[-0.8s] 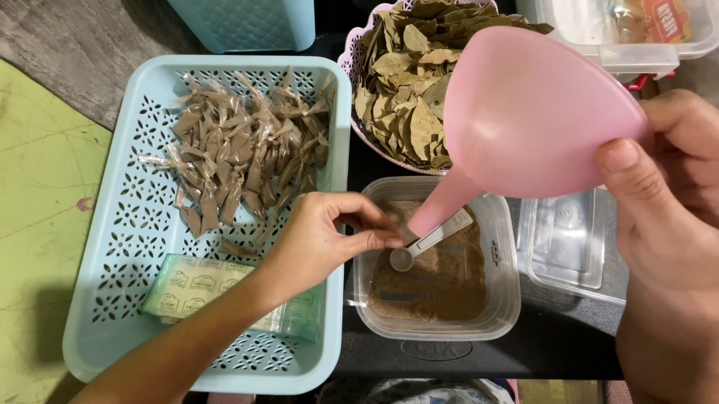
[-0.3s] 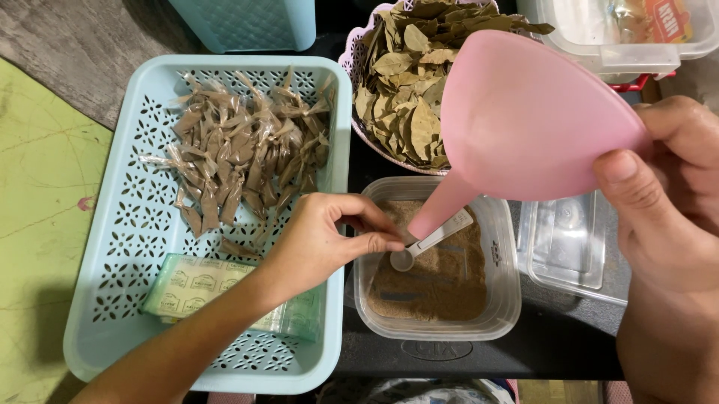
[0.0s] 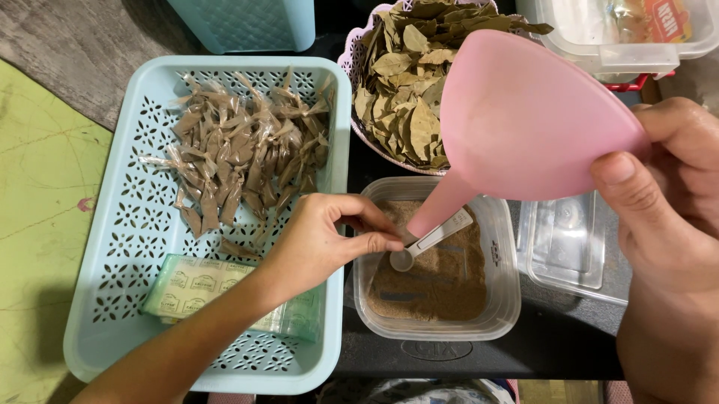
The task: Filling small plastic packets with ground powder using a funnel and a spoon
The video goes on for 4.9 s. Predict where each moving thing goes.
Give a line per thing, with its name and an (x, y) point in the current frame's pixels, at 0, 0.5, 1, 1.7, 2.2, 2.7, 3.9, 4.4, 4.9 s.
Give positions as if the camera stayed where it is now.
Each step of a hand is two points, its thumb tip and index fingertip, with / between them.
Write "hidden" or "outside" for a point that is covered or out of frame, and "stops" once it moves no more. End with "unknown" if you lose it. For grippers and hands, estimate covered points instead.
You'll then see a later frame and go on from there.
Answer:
pink plastic funnel: (525, 123) (519, 123) (484, 140) (456, 147) (390, 158) (345, 205) (334, 215) stops
white measuring spoon: (425, 244) (425, 244) (425, 244) (425, 244) (425, 244) (425, 244) (442, 288) (472, 287) (467, 231)
small clear plastic packet: (389, 249) (400, 233) (392, 231) hidden hidden hidden hidden hidden hidden
left hand: (401, 250)/(400, 235) (401, 244)/(398, 229) (400, 235)/(404, 216) (388, 238)/(396, 228) (318, 240)/(317, 225) (312, 241)/(307, 246) (309, 224)/(292, 252) (312, 225)/(288, 256) (268, 177)/(358, 201)
right hand: (613, 157)/(611, 147) (590, 154)/(595, 151) (543, 165)/(557, 166) (516, 175)/(509, 161) (454, 213)/(452, 193) (446, 220)/(443, 216) (455, 285)/(441, 291) (491, 262)/(473, 284) (489, 219)/(459, 219)

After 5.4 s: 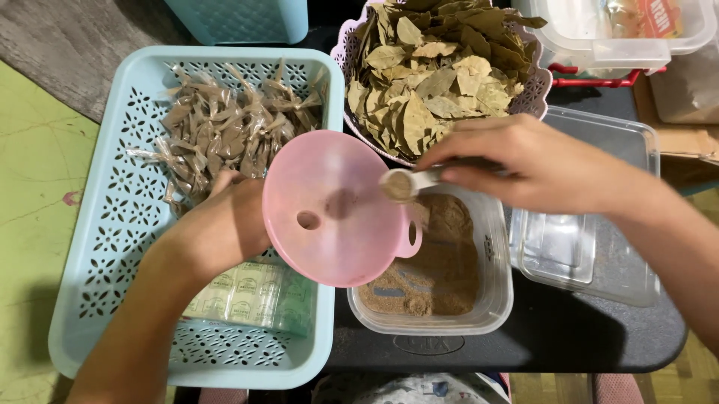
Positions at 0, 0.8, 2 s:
white measuring spoon: (418, 181) (399, 174) (469, 289)
left hand: (284, 225)/(284, 249) (274, 238)/(296, 232) (285, 216)/(278, 241)
right hand: (448, 175)/(420, 170) (432, 160)/(416, 166) (477, 273)/(480, 276)

